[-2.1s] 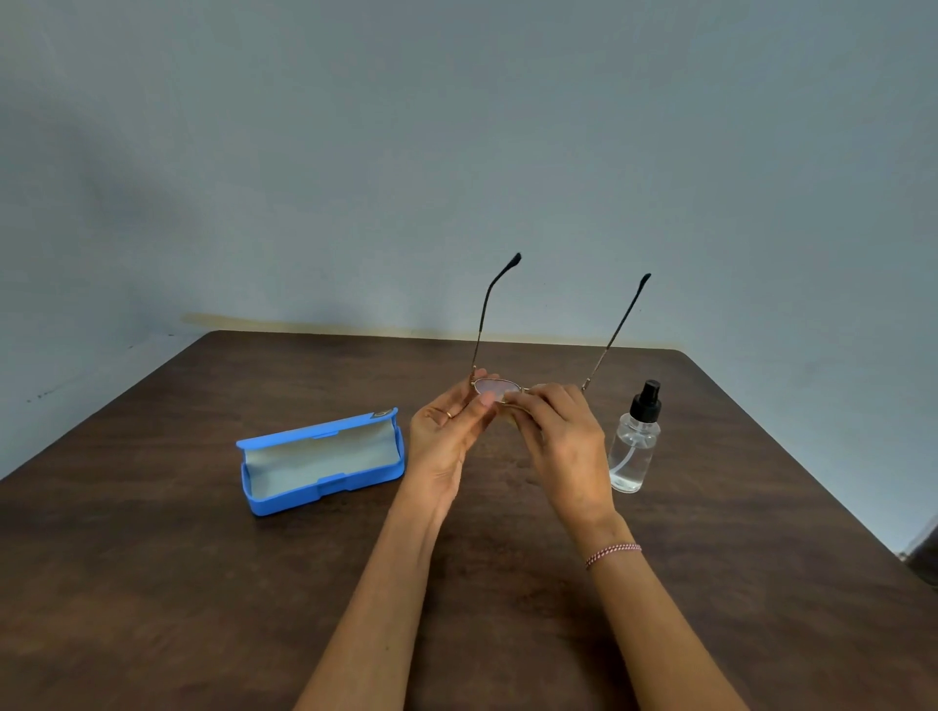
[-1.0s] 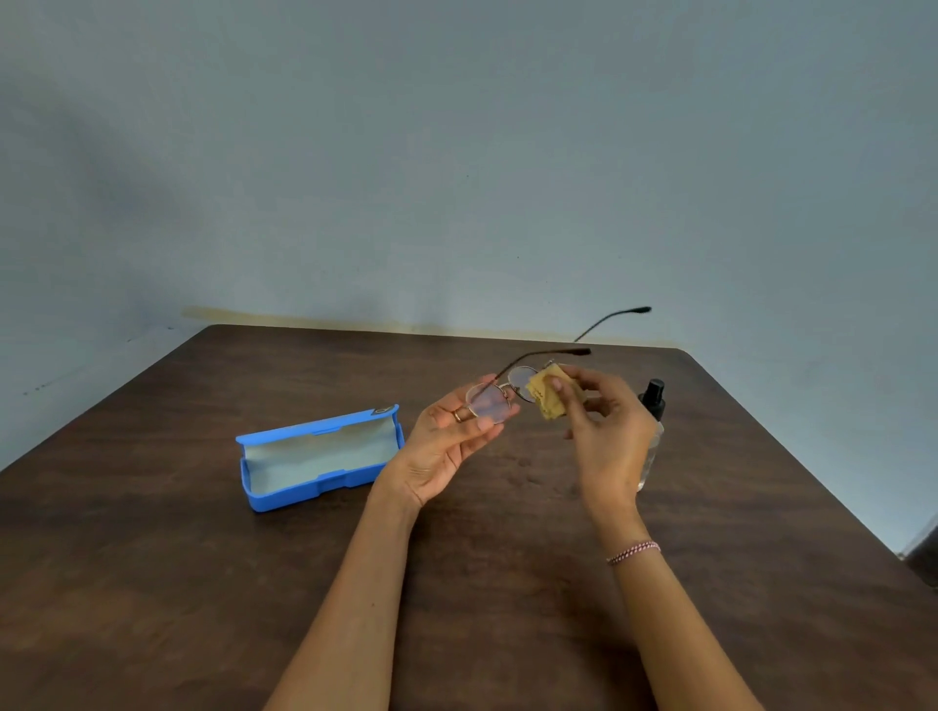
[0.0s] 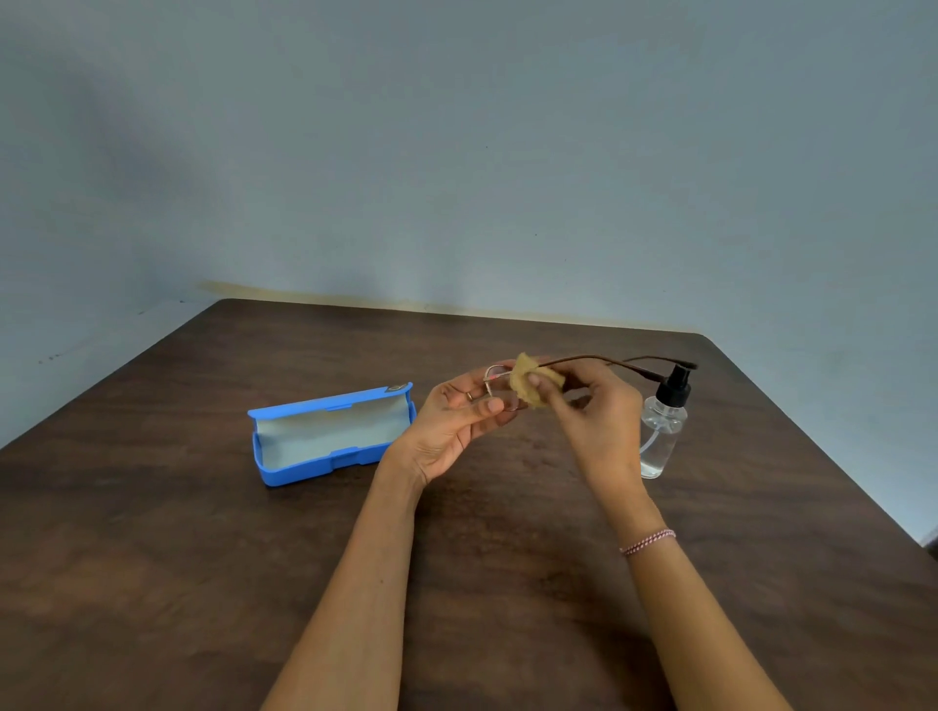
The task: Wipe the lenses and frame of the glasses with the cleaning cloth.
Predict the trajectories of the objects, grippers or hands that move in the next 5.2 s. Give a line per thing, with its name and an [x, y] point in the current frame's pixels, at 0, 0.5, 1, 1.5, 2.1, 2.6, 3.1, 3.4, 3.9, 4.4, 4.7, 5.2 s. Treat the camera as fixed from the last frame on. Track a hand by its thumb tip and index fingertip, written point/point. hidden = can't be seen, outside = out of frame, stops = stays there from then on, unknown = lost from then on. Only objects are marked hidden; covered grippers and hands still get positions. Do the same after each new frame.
thin metal-framed eyeglasses: [507, 378] [534, 390] [516, 387] [523, 395] [510, 368] [521, 378] [509, 362] [515, 382] [521, 390] [500, 364] [514, 373] [522, 374]
yellow cleaning cloth: [532, 380] [554, 366] [519, 382] [518, 377] [504, 388] [503, 381] [499, 393] [521, 379] [517, 379] [496, 389] [518, 378] [519, 380]
left hand: [513, 406]/[516, 370] [521, 421]/[529, 383] [510, 416]/[520, 374] [515, 426]/[522, 376] [506, 409]/[509, 367] [510, 419]/[516, 370] [497, 411]/[501, 356] [510, 418]/[514, 364] [515, 421]/[517, 375] [494, 403]/[491, 354] [507, 408]/[513, 364] [506, 413]/[509, 362]
right hand: [534, 378]/[536, 364] [554, 374]/[558, 342] [528, 395]/[517, 368] [533, 397]/[511, 364] [518, 401]/[498, 372] [521, 403]/[499, 370] [510, 408]/[486, 376] [515, 389]/[523, 367] [515, 391]/[510, 371] [501, 402]/[487, 371] [526, 396]/[513, 369] [530, 396]/[514, 374]

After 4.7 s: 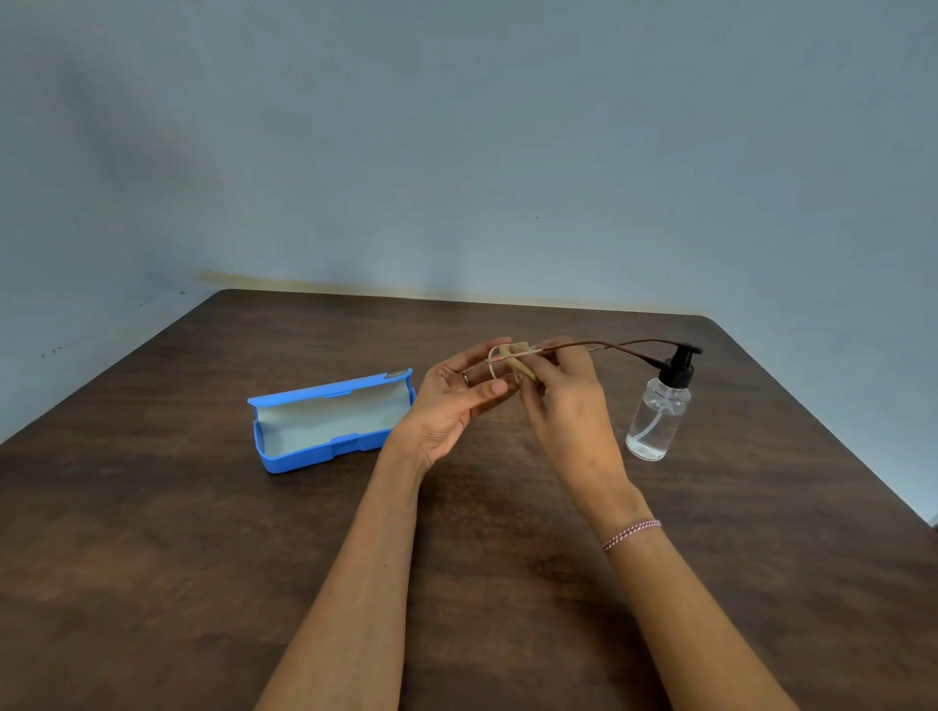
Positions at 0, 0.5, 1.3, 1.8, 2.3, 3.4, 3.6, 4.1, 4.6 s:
yellow cleaning cloth: [517, 361] [519, 363] [505, 369] [522, 370] [543, 364] [498, 373] [521, 368] [531, 362] [527, 357]
left hand: [507, 391]/[513, 347] [505, 396]/[508, 345] [510, 388]/[513, 349] [495, 374]/[493, 335] [504, 385]/[512, 342] [500, 383]/[500, 342] [493, 379]/[494, 342] [502, 383]/[512, 346] [471, 348]/[486, 328]
right hand: [526, 379]/[513, 352] [530, 378]/[514, 357] [513, 381]/[498, 353] [529, 375]/[520, 350] [570, 384]/[548, 356] [506, 387]/[490, 360] [540, 373]/[521, 356] [549, 373]/[530, 353] [534, 382]/[532, 347]

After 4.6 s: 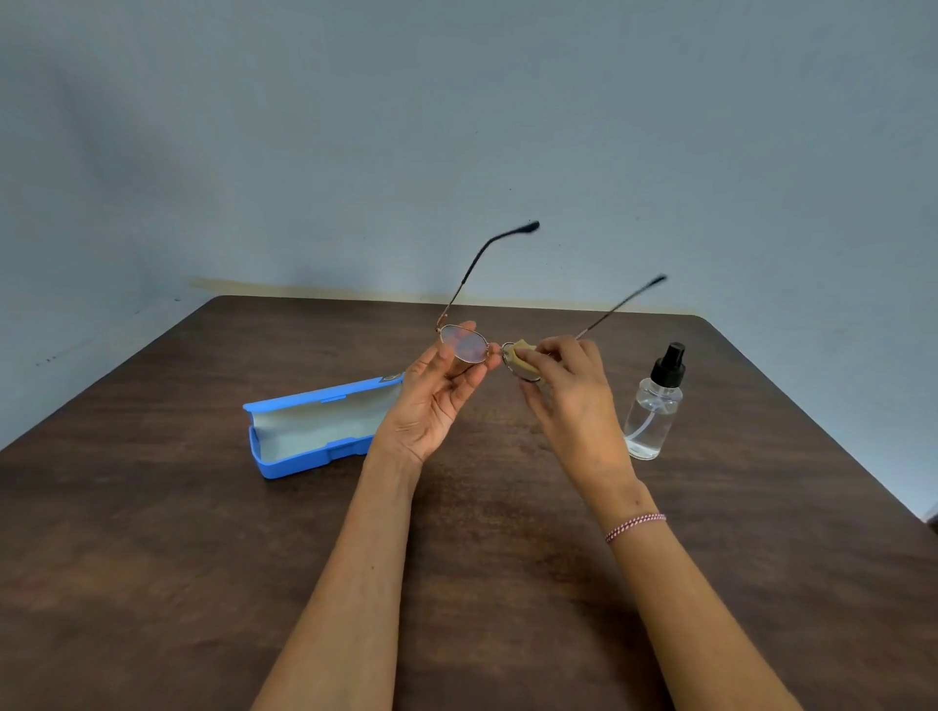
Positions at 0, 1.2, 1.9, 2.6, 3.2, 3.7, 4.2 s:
thin metal-framed eyeglasses: [494, 346] [481, 347] [484, 357] [478, 357] [460, 348] [459, 348] [480, 358]
yellow cleaning cloth: [520, 359] [509, 358] [515, 359] [503, 358] [513, 374] [509, 375] [517, 367]
left hand: [463, 351]/[479, 330] [509, 367]/[513, 337] [513, 376]/[519, 347] [508, 382]/[514, 353] [492, 367]/[491, 331] [490, 364]/[491, 330] [509, 381]/[509, 347]
right hand: [527, 384]/[525, 349] [519, 373]/[511, 344] [524, 374]/[515, 350] [515, 380]/[498, 347] [520, 381]/[501, 357] [513, 384]/[495, 363] [521, 375]/[511, 351]

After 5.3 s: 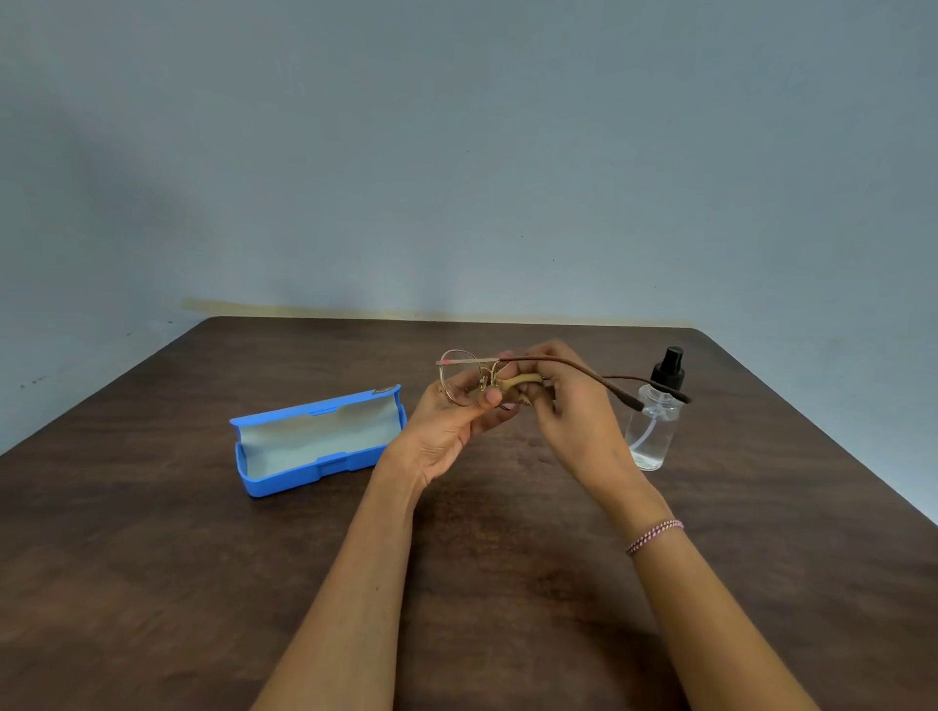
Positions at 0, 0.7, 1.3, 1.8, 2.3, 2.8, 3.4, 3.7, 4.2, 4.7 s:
thin metal-framed eyeglasses: [487, 369] [497, 369] [484, 363] [463, 347] [459, 348] [475, 346] [509, 375] [515, 374] [517, 378] [527, 373]
yellow cleaning cloth: [520, 383] [527, 356] [508, 366] [502, 377] [500, 371] [516, 365] [555, 364] [562, 367] [562, 376] [591, 323]
left hand: [506, 397]/[517, 373] [524, 399]/[528, 379] [504, 386]/[509, 355] [484, 366]/[486, 335] [481, 364]/[482, 341] [493, 355]/[504, 354] [471, 343]/[496, 334] [465, 360]/[494, 340] [466, 358]/[494, 318] [488, 361]/[506, 325]
right hand: [527, 383]/[499, 372] [532, 371]/[526, 344] [511, 384]/[503, 357] [509, 391]/[493, 368] [510, 389]/[492, 359] [518, 378]/[512, 354] [560, 352]/[546, 351] [566, 351]/[546, 350] [564, 358]/[543, 358] [595, 326]/[589, 299]

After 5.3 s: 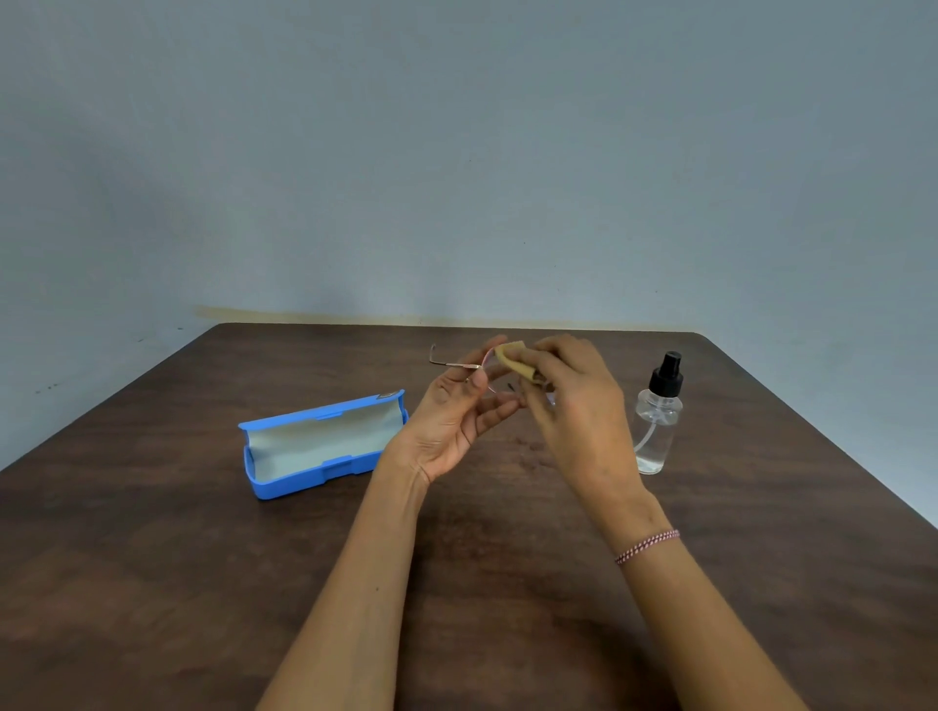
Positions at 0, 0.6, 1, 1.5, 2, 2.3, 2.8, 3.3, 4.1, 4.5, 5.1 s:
thin metal-framed eyeglasses: [517, 381] [520, 384] [530, 387] [503, 386] [499, 355] [501, 351] [496, 367] [510, 377] [523, 387] [504, 378] [502, 384]
yellow cleaning cloth: [519, 361] [524, 358] [531, 355] [506, 374] [504, 377] [516, 371] [505, 373] [524, 363] [545, 369] [520, 366] [509, 366]
left hand: [500, 380]/[515, 342] [511, 387]/[526, 354] [515, 392]/[527, 353] [503, 386]/[512, 343] [495, 368]/[508, 336] [492, 361]/[512, 336] [499, 379]/[514, 339] [511, 380]/[522, 344] [531, 396]/[540, 360] [503, 381]/[514, 343] [500, 383]/[514, 343]
right hand: [525, 383]/[512, 347] [533, 377]/[515, 343] [547, 371]/[526, 344] [509, 389]/[495, 354] [507, 390]/[493, 358] [515, 379]/[509, 353] [514, 384]/[499, 354] [522, 374]/[517, 342] [528, 365]/[541, 356] [514, 373]/[507, 343] [514, 379]/[502, 344]

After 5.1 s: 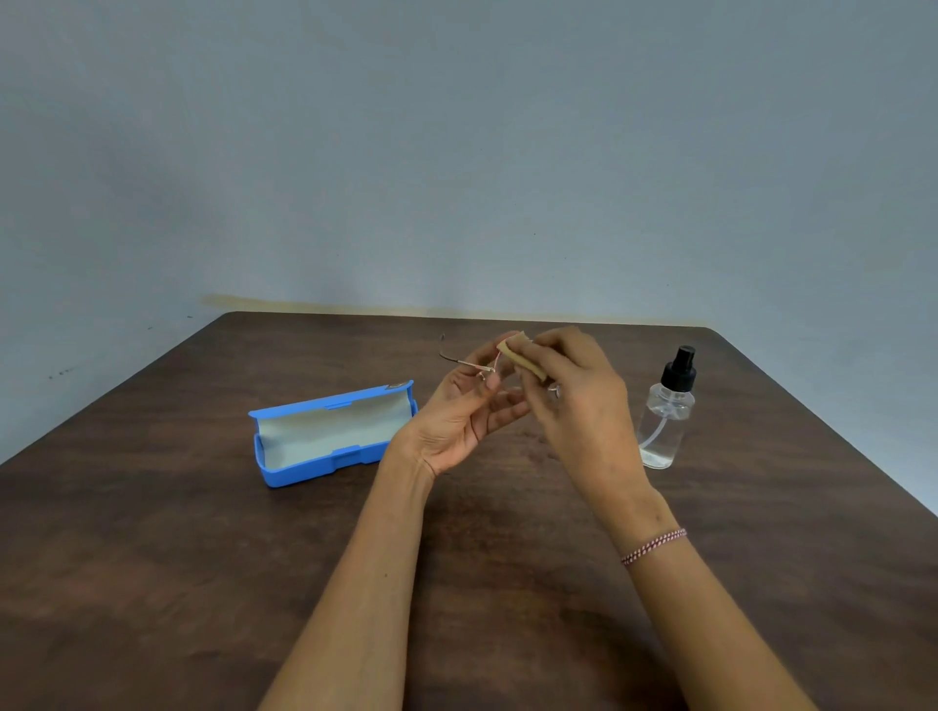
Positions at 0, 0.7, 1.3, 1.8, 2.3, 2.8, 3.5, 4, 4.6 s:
thin metal-framed eyeglasses: [513, 375] [519, 372] [508, 350] [536, 373] [520, 357] [510, 353] [511, 349] stops
yellow cleaning cloth: [520, 358] [527, 353] [517, 362] [551, 348] [545, 357] [528, 357] stops
left hand: [511, 375]/[525, 335] [516, 376]/[529, 334] [507, 367]/[516, 328] [529, 377]/[540, 338] [487, 353]/[496, 315] [476, 345]/[489, 311] [476, 342]/[487, 309] [478, 336]/[489, 309] [482, 337]/[491, 308]
right hand: [525, 370]/[514, 336] [545, 372]/[523, 340] [529, 379]/[509, 347] [548, 355]/[542, 325] [561, 372]/[543, 341] [547, 378]/[529, 350] [545, 374]/[528, 346] [549, 370]/[536, 339] [549, 374]/[527, 349]

